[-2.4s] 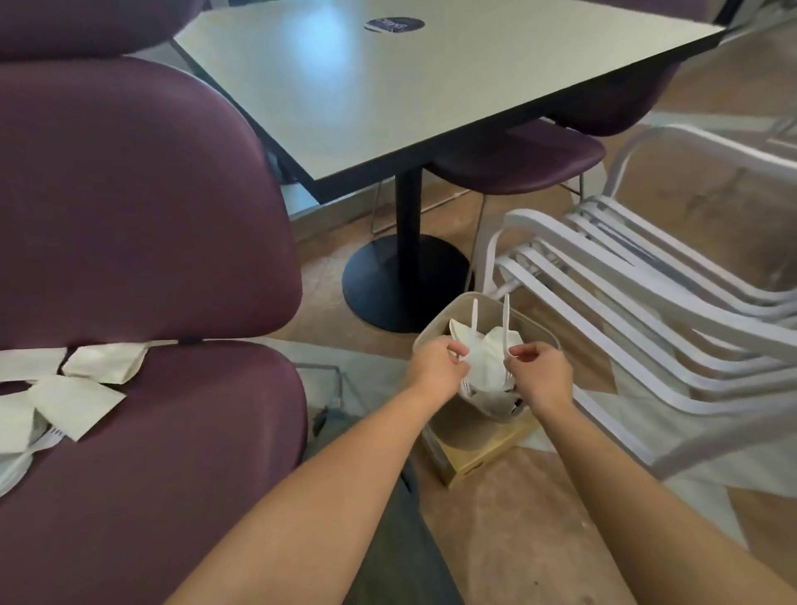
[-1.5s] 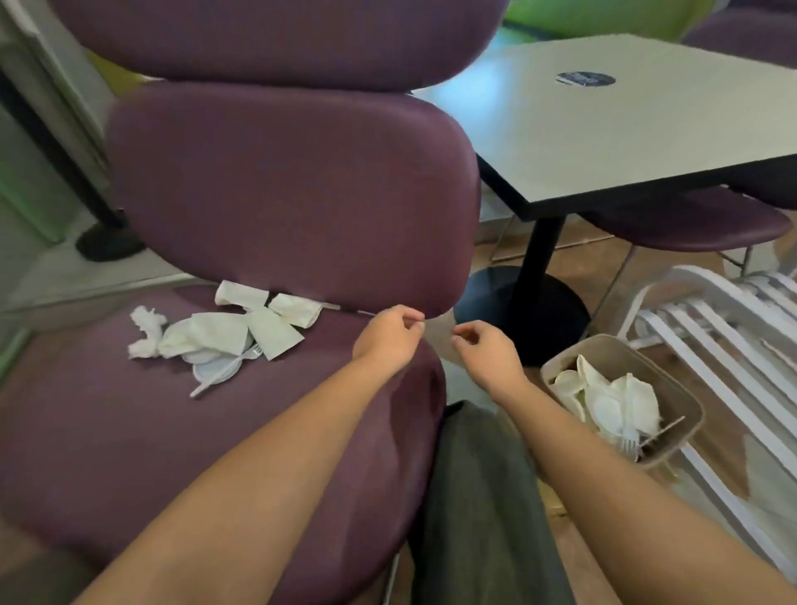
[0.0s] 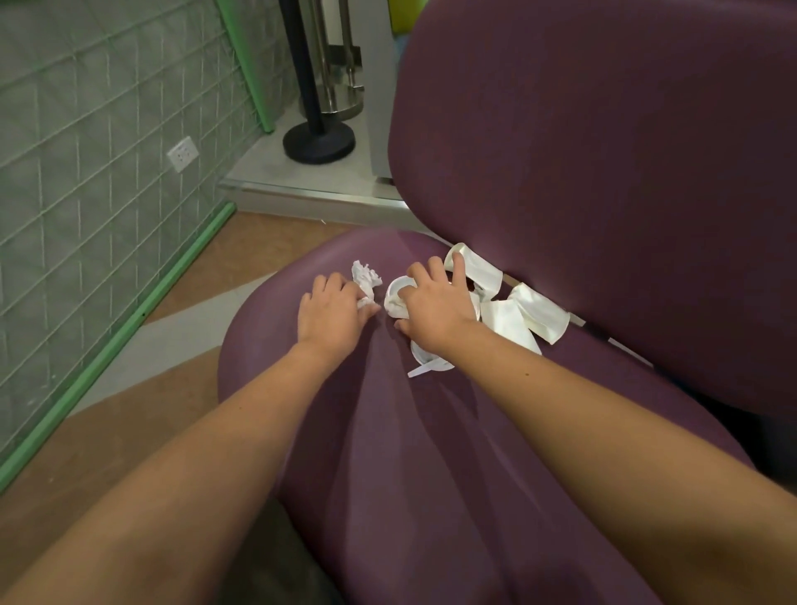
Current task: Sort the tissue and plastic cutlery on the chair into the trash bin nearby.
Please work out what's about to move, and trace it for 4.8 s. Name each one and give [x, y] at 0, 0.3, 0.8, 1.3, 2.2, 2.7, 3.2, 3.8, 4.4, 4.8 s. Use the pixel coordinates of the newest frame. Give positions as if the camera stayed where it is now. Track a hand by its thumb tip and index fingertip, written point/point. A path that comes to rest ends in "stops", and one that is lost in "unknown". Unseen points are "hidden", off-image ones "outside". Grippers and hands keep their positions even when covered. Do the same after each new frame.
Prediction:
crumpled white tissue: [365, 282] [366, 305] [440, 269] [616, 352] outside outside outside outside stops
left hand: [375, 302]/[357, 294] [361, 297]/[348, 305] [439, 296]/[435, 314] [607, 342]/[638, 364] outside outside outside [663, 403]/[674, 389] [460, 319]/[464, 299] [455, 308]/[441, 262]
right hand: [396, 314]/[409, 294] [390, 295]/[390, 291] [456, 257]/[455, 241] [606, 367]/[609, 353] outside outside outside [746, 449]/[733, 418] [542, 380]/[531, 359] [480, 361]/[474, 342]

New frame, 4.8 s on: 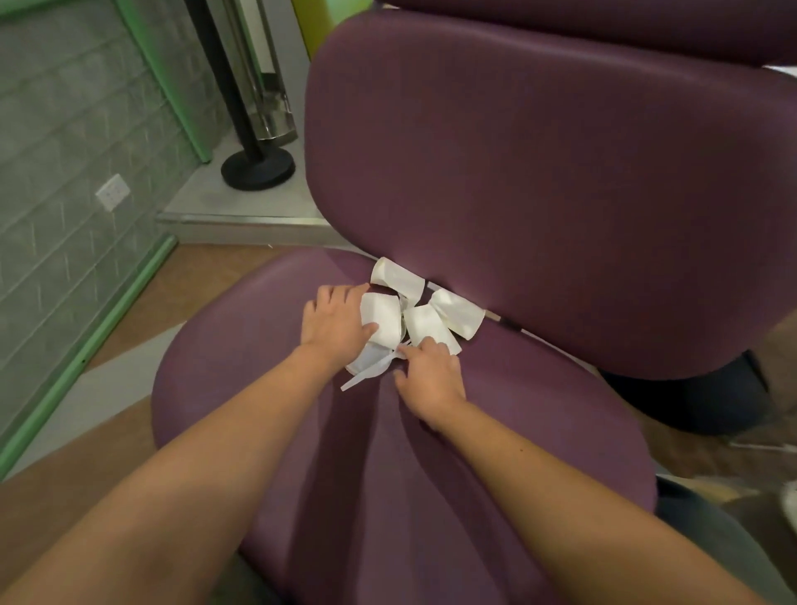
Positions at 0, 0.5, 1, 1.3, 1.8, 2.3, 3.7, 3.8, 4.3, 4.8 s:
flattened white paper cup: [381, 318] [368, 317] [446, 319] [593, 376] outside outside outside stops
white plastic fork: [369, 371] [365, 396] [507, 354] [658, 389] outside hidden hidden hidden hidden hidden
left hand: [377, 318]/[361, 277] [365, 333]/[344, 293] [435, 321]/[422, 314] [579, 374]/[576, 359] outside/[794, 443] outside [523, 367]/[520, 348] [483, 362]/[481, 342] [337, 352]/[335, 321] [340, 341]/[305, 297]
right hand: [403, 364]/[399, 347] [386, 384]/[384, 379] [511, 394]/[516, 379] [670, 425]/[672, 427] outside outside [560, 396]/[562, 368] [523, 391]/[525, 362] [399, 376]/[400, 354] [350, 336]/[366, 309]

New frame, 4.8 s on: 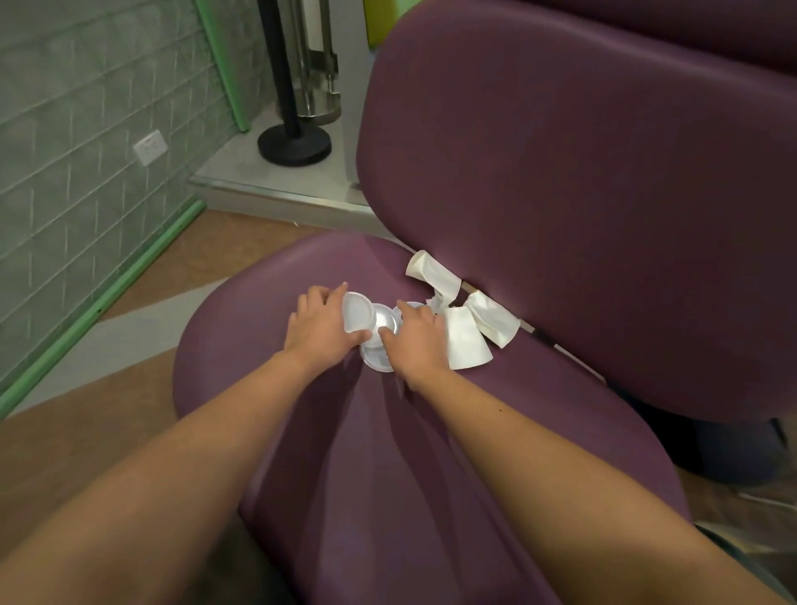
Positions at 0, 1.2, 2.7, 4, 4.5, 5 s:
round white plastic lid: [354, 313] [488, 392] outside outside stops
round white plastic lid: [380, 323] [546, 414] hidden outside stops
round white plastic lid: [380, 355] [380, 355] [380, 355] [380, 355] [380, 355] [400, 351]
left hand: [371, 329]/[341, 278] [477, 382]/[483, 337] outside [550, 384]/[558, 359] [382, 356]/[389, 332] [344, 352]/[348, 298]
right hand: [383, 326]/[401, 300] [557, 413]/[562, 378] outside [597, 424]/[596, 389] [446, 388]/[447, 364] [398, 361]/[428, 353]

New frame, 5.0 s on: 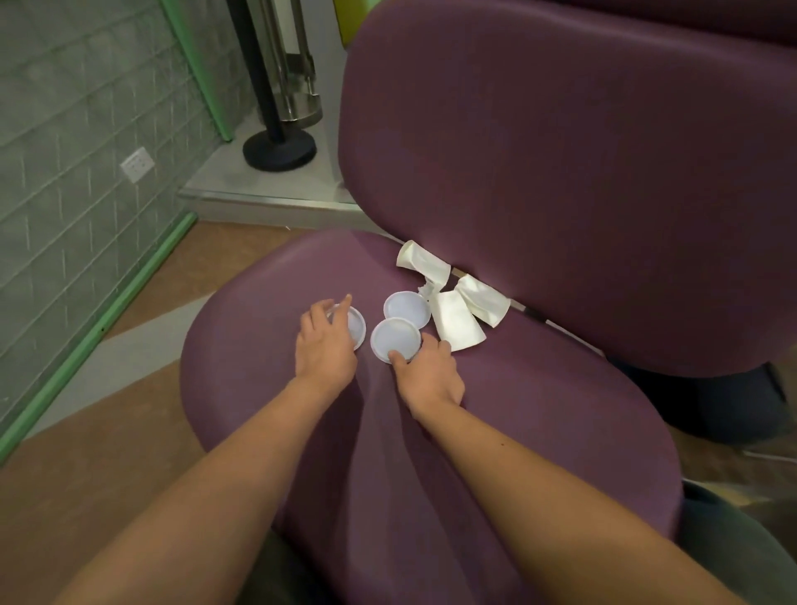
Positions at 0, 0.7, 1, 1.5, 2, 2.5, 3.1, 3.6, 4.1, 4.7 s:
round white plastic lid: [396, 339] [470, 361] [604, 390] outside outside outside outside hidden hidden hidden
round white plastic lid: [345, 328] [405, 349] [520, 376] [754, 446] outside outside outside stops
left hand: [342, 345]/[341, 292] [398, 348]/[390, 327] [524, 375]/[517, 343] [769, 458]/[779, 416] outside outside outside [735, 421]/[757, 413] [497, 346]/[518, 340] [419, 321]/[408, 288]
right hand: [395, 348]/[423, 339] [490, 361]/[494, 362] [634, 396]/[639, 393] outside outside outside outside [794, 465]/[776, 429] [571, 384]/[556, 363] [464, 344]/[473, 312]

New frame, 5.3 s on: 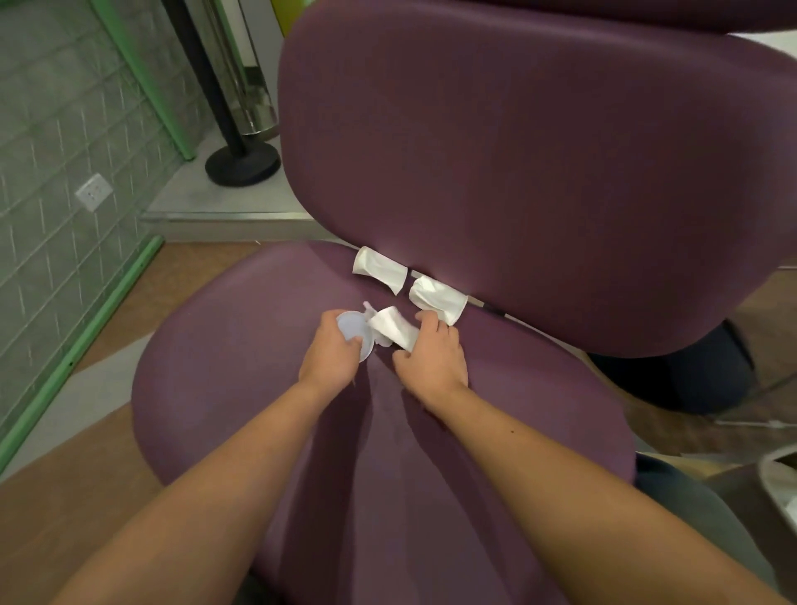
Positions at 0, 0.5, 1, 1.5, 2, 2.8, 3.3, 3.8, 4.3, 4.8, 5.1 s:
round white plastic lid: [354, 336] [434, 362] [661, 401] outside outside hidden hidden hidden hidden hidden hidden
flattened white paper cup: [396, 328] [491, 356] [747, 419] outside outside stops
crushed white paper cup: [380, 268] [380, 268] [380, 268] [380, 268] [380, 268] [380, 268] [380, 268] [380, 268] [381, 269] [383, 273] [422, 288]
crushed white paper cup: [438, 298] [438, 298] [438, 298] [438, 298] [438, 298] [438, 298] [438, 298] [435, 297] [435, 286] [445, 282] [494, 301]
small twisted white tissue: [371, 312] [371, 312] [371, 312] [371, 312] [371, 312] [371, 312] [467, 385] [397, 336] hidden hidden hidden
left hand: [354, 339]/[345, 314] [432, 361]/[423, 337] [664, 400]/[672, 364] outside outside [609, 394]/[640, 385] [463, 381]/[469, 377] [399, 325]/[405, 325] [383, 271]/[376, 293] [382, 278]/[377, 299] [419, 305]/[414, 320]
right hand: [404, 350]/[419, 317] [532, 366]/[524, 368] outside outside outside outside/[779, 426] [563, 385]/[544, 368] [446, 331]/[452, 297] [449, 301]/[450, 286] [458, 297]/[460, 281] [511, 309]/[511, 298]

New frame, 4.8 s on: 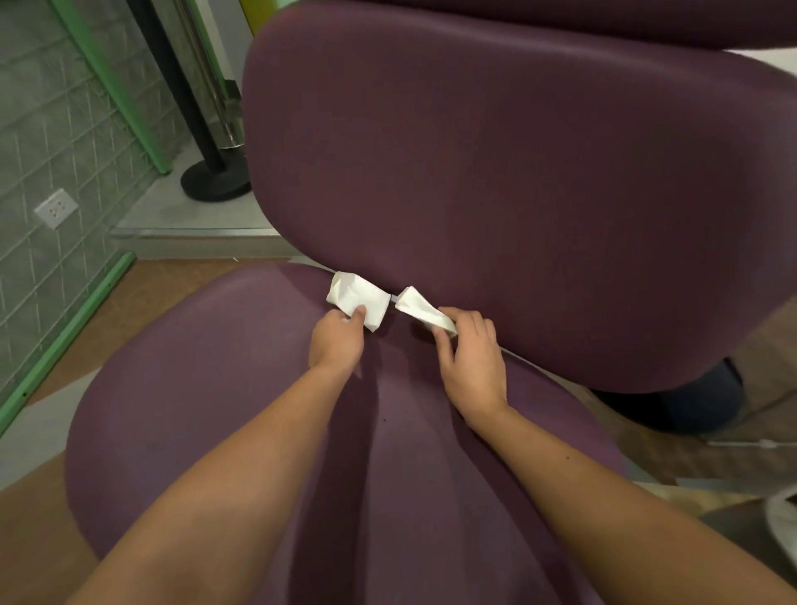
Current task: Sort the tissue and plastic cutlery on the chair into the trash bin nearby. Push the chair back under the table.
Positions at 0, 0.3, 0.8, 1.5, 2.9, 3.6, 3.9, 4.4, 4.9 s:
crushed white paper cup: [359, 299] [401, 318] [641, 410] outside outside hidden hidden hidden hidden
crushed white paper cup: [425, 311] [478, 335] [739, 471] outside outside outside hidden hidden hidden
small twisted white tissue: hidden hidden [582, 416] outside hidden hidden hidden hidden hidden
left hand: [358, 305]/[352, 328] [396, 337]/[392, 353] [616, 426]/[605, 422] outside outside [701, 382]/[684, 335] [628, 296]/[605, 224] outside outside
right hand: [439, 328]/[441, 310] [496, 343]/[495, 330] [771, 481]/[763, 465] outside outside outside/[790, 386] [709, 339]/[711, 259] outside outside

